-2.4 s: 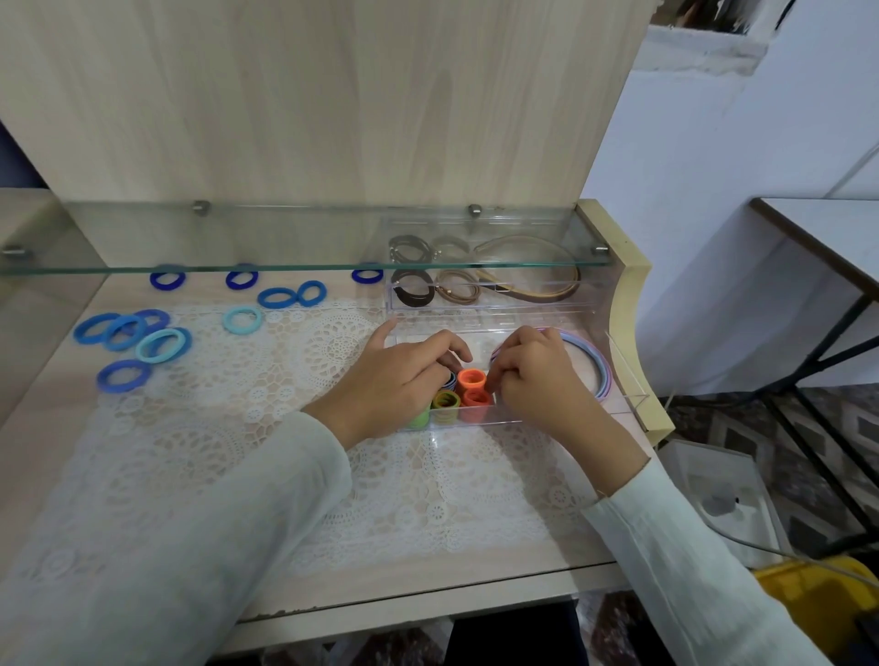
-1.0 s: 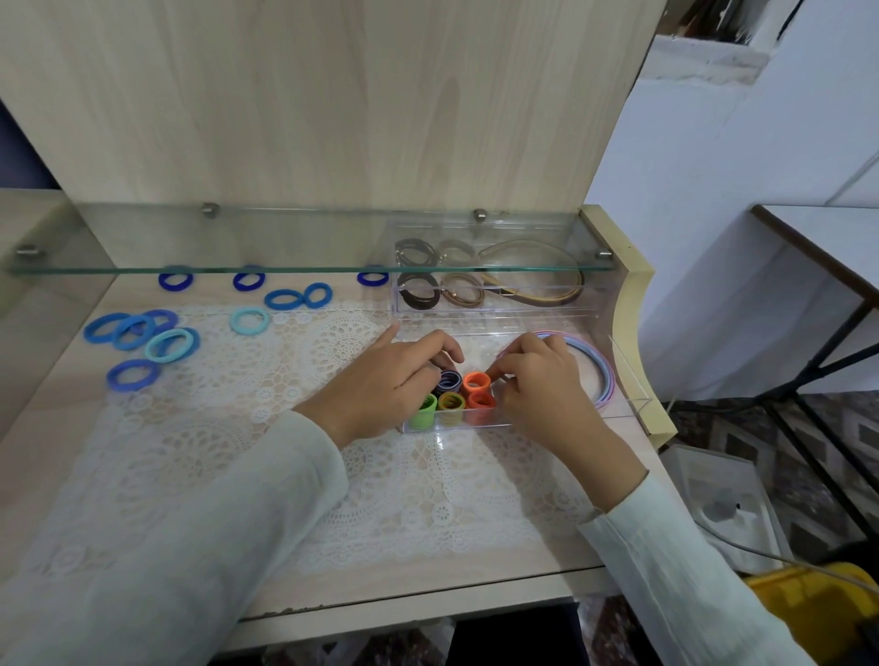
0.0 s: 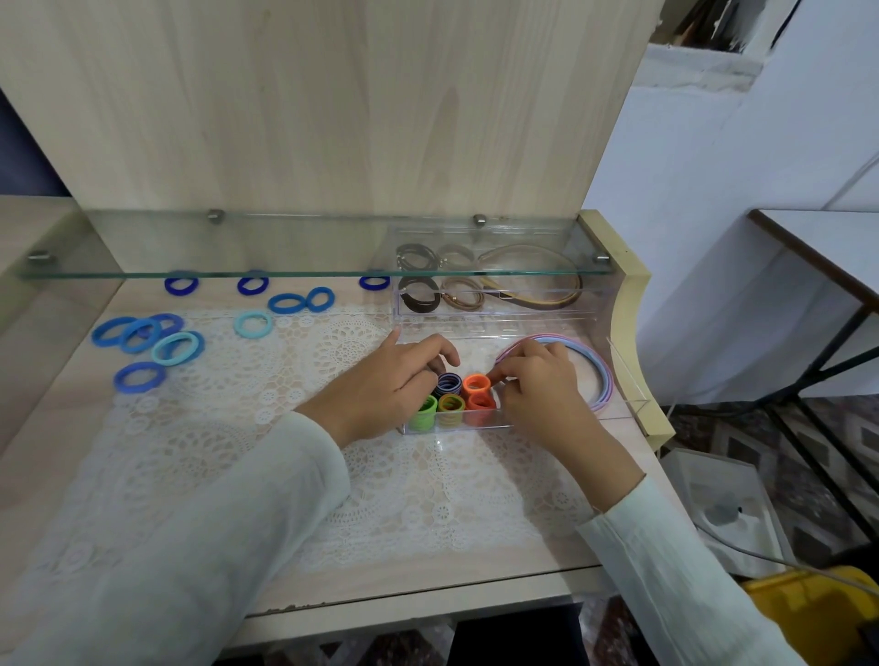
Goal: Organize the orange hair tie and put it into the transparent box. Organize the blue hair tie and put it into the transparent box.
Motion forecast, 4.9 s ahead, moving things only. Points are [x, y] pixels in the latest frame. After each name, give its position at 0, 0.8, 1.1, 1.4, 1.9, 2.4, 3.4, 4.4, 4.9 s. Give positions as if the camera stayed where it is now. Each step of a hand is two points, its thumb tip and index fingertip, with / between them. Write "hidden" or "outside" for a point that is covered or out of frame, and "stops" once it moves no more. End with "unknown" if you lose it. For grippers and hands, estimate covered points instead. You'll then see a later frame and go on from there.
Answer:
dark blue hair tie: [181, 283] [181, 283] [181, 283] [181, 283] [181, 283] [181, 283] [178, 281] [214, 329] [236, 368]
dark blue hair tie: [374, 280] [374, 280] [374, 280] [374, 280] [374, 280] [374, 280] [370, 281] [342, 321] [327, 336]
left hand: [429, 367]/[459, 368] [434, 378]/[449, 343] [422, 400]/[428, 344] [358, 388]/[366, 334] [256, 397]/[232, 361] [213, 383]/[192, 347] [221, 317]/[198, 303] [213, 356]/[224, 351] [217, 387]/[242, 363]
right hand: [501, 374]/[482, 368] [504, 376]/[483, 373] [502, 378]/[485, 380] [504, 363]/[487, 357] [322, 386]/[329, 351] [265, 386]/[289, 338] [345, 311]/[358, 274] [349, 336]/[339, 319] [330, 357]/[320, 339]

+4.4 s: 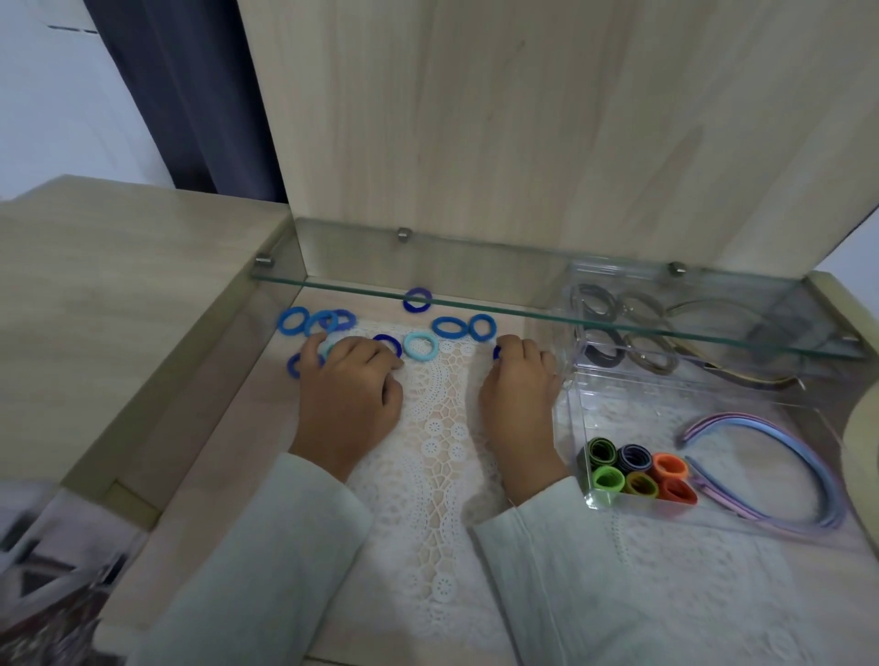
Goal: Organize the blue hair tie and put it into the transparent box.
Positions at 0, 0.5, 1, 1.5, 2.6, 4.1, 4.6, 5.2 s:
dark blue hair tie: [387, 346] [407, 391] [431, 399] stops
dark blue hair tie: [500, 354] [487, 369] [486, 365] [447, 376] [431, 399] stops
dark blue hair tie: [418, 299] [418, 299] [418, 299] [418, 299] [418, 299] [409, 303] [437, 375] [436, 393]
left hand: [384, 373]/[391, 368] [388, 407]/[412, 386] [419, 415]/[431, 404] [393, 388]/[404, 373] [385, 393]/[399, 370] [404, 305]/[399, 305] [418, 387]/[424, 377] [418, 407]/[424, 392]
right hand: [511, 374]/[501, 353] [492, 394]/[484, 373] [496, 387]/[493, 376] [466, 393]/[457, 382] [454, 412]/[438, 396] [478, 378]/[496, 342] [481, 382]/[495, 349] [482, 384]/[495, 351]

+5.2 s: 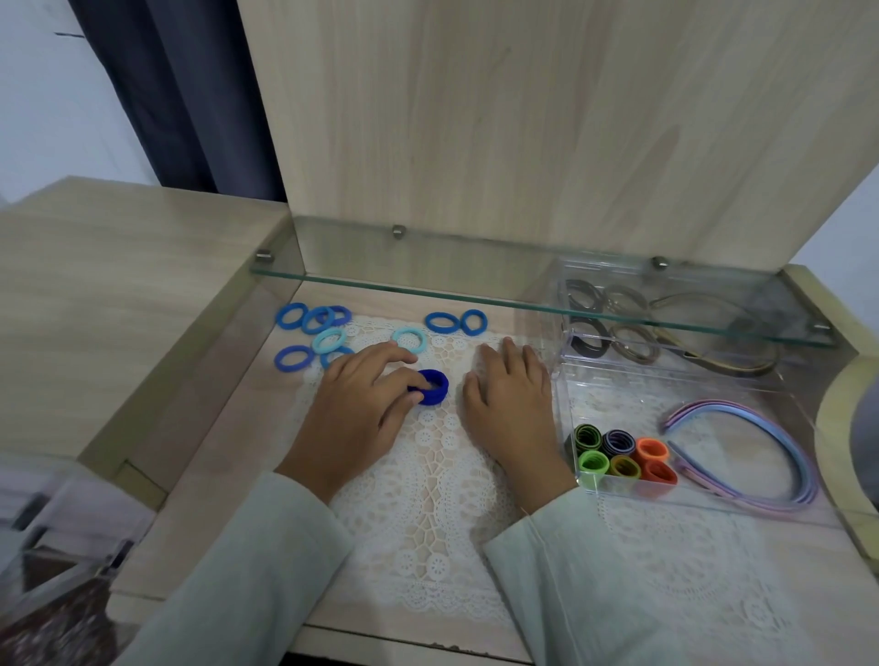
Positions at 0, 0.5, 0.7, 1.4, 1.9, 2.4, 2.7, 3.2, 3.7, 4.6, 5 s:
dark blue hair tie: [430, 391] [430, 391] [430, 391] [427, 392] [429, 392] [432, 391] [453, 386] [570, 382] [593, 402] [591, 416] [586, 416]
dark blue hair tie: [430, 387] [430, 387] [430, 387] [427, 388] [429, 387] [432, 387] [453, 381] [570, 377] [593, 398] [591, 413] [586, 413]
dark blue hair tie: [430, 382] [429, 382] [428, 382] [427, 383] [429, 384] [432, 383] [453, 378] [570, 372] [593, 395] [592, 410] [586, 410]
left hand: [412, 394]/[418, 381] [414, 389]/[419, 371] [390, 374]/[393, 347] [379, 372]/[373, 328] [386, 383]/[373, 325] [393, 390]/[402, 329] [418, 404]/[458, 355] [524, 405]/[568, 359] [551, 408]/[588, 369] [540, 411]/[574, 368] [537, 414]/[570, 370]
right hand: [474, 374]/[487, 342] [477, 377]/[487, 342] [478, 378]/[479, 340] [452, 418]/[437, 390] [453, 409]/[440, 395] [451, 412]/[441, 400] [455, 387]/[447, 371] [582, 382]/[561, 365] [604, 408]/[583, 388] [630, 410]/[583, 408] [612, 407]/[573, 409]

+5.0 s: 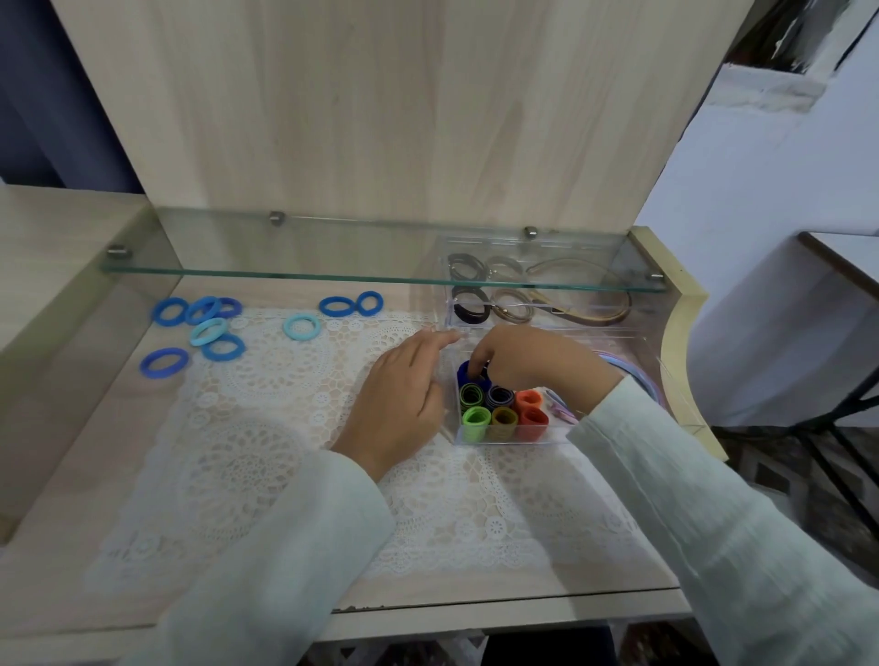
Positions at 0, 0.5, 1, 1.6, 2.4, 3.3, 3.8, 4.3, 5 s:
left hand: [426, 380]/[454, 336] [430, 379]/[456, 343] [429, 382]/[459, 352] [435, 383]/[460, 354] [431, 383]/[457, 352] [418, 381]/[450, 350] [326, 380]/[322, 337] [278, 385]/[269, 355] [222, 347]/[204, 320]
right hand: [493, 365]/[463, 373] [516, 356]/[473, 361] [513, 356]/[486, 363] [522, 361]/[492, 366] [498, 370]/[492, 364] [496, 370]/[494, 358] [403, 355]/[400, 332] [341, 374]/[357, 343] [363, 327]/[377, 303]

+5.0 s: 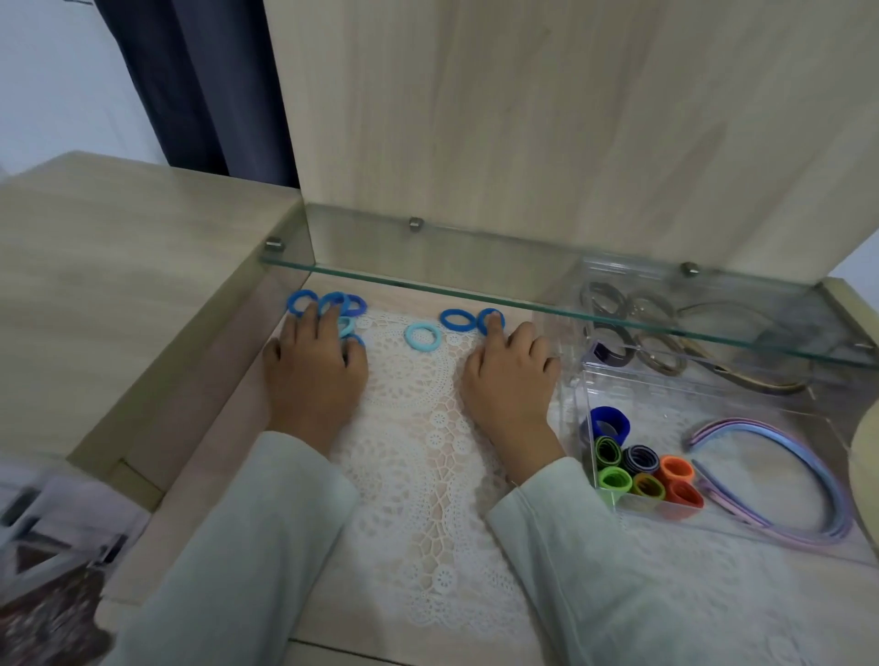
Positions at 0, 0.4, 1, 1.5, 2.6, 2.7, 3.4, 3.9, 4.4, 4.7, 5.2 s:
medium blue hair tie: [490, 321] [494, 333] [449, 331] [408, 376] stops
medium blue hair tie: [457, 320] [457, 320] [457, 320] [457, 320] [467, 333] [465, 330] [411, 365] stops
light turquoise hair tie: [341, 325] [341, 325] [341, 325] [341, 325] [346, 327] [346, 323] [317, 314] [317, 319] [317, 319] [318, 319] [353, 317]
left hand: [345, 348]/[331, 317] [349, 341]/[344, 306] [317, 363]/[317, 310] [299, 363]/[299, 322] [340, 371]/[339, 345] [340, 371]/[339, 339] [334, 365]/[333, 329] [331, 363]/[338, 340] [332, 361]/[338, 340] [333, 358]/[318, 321] [345, 333]/[349, 322]
right hand: [486, 349]/[499, 324] [488, 347]/[500, 336] [464, 349]/[460, 341] [439, 365]/[425, 345] [479, 344]/[476, 338] [478, 345]/[473, 338] [429, 376]/[426, 369] [426, 379]/[419, 369] [453, 367]/[428, 350] [475, 363]/[455, 341] [474, 362]/[455, 341]

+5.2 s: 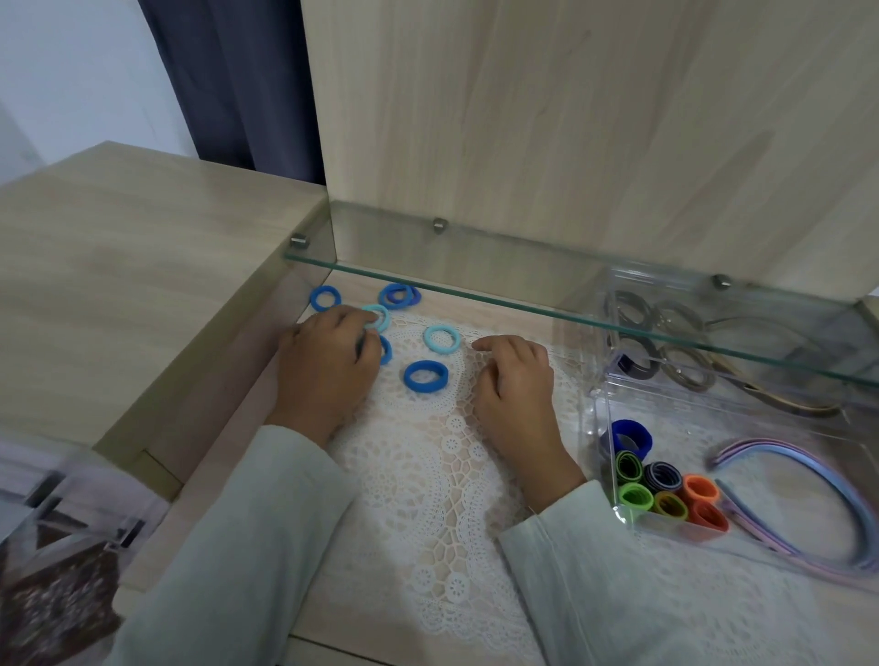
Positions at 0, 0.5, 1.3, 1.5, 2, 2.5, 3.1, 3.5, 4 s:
medium blue hair tie: [324, 298] [336, 299] [341, 315] [345, 312] [392, 322] [427, 347] [432, 361] [430, 368] [427, 369]
left hand: [365, 333]/[368, 321] [349, 320]/[343, 301] [340, 329]/[333, 321] [339, 327]/[336, 321] [374, 345]/[378, 339] [395, 358]/[406, 357] [408, 378]/[413, 371] [406, 383]/[410, 376] [401, 391]/[411, 343]
right hand: [493, 368]/[475, 345] [481, 358]/[499, 326] [481, 359]/[498, 327] [481, 358]/[498, 328] [481, 356]/[499, 329] [488, 357]/[496, 339] [487, 355]/[496, 340] [487, 357]/[494, 340] [485, 356]/[492, 333]

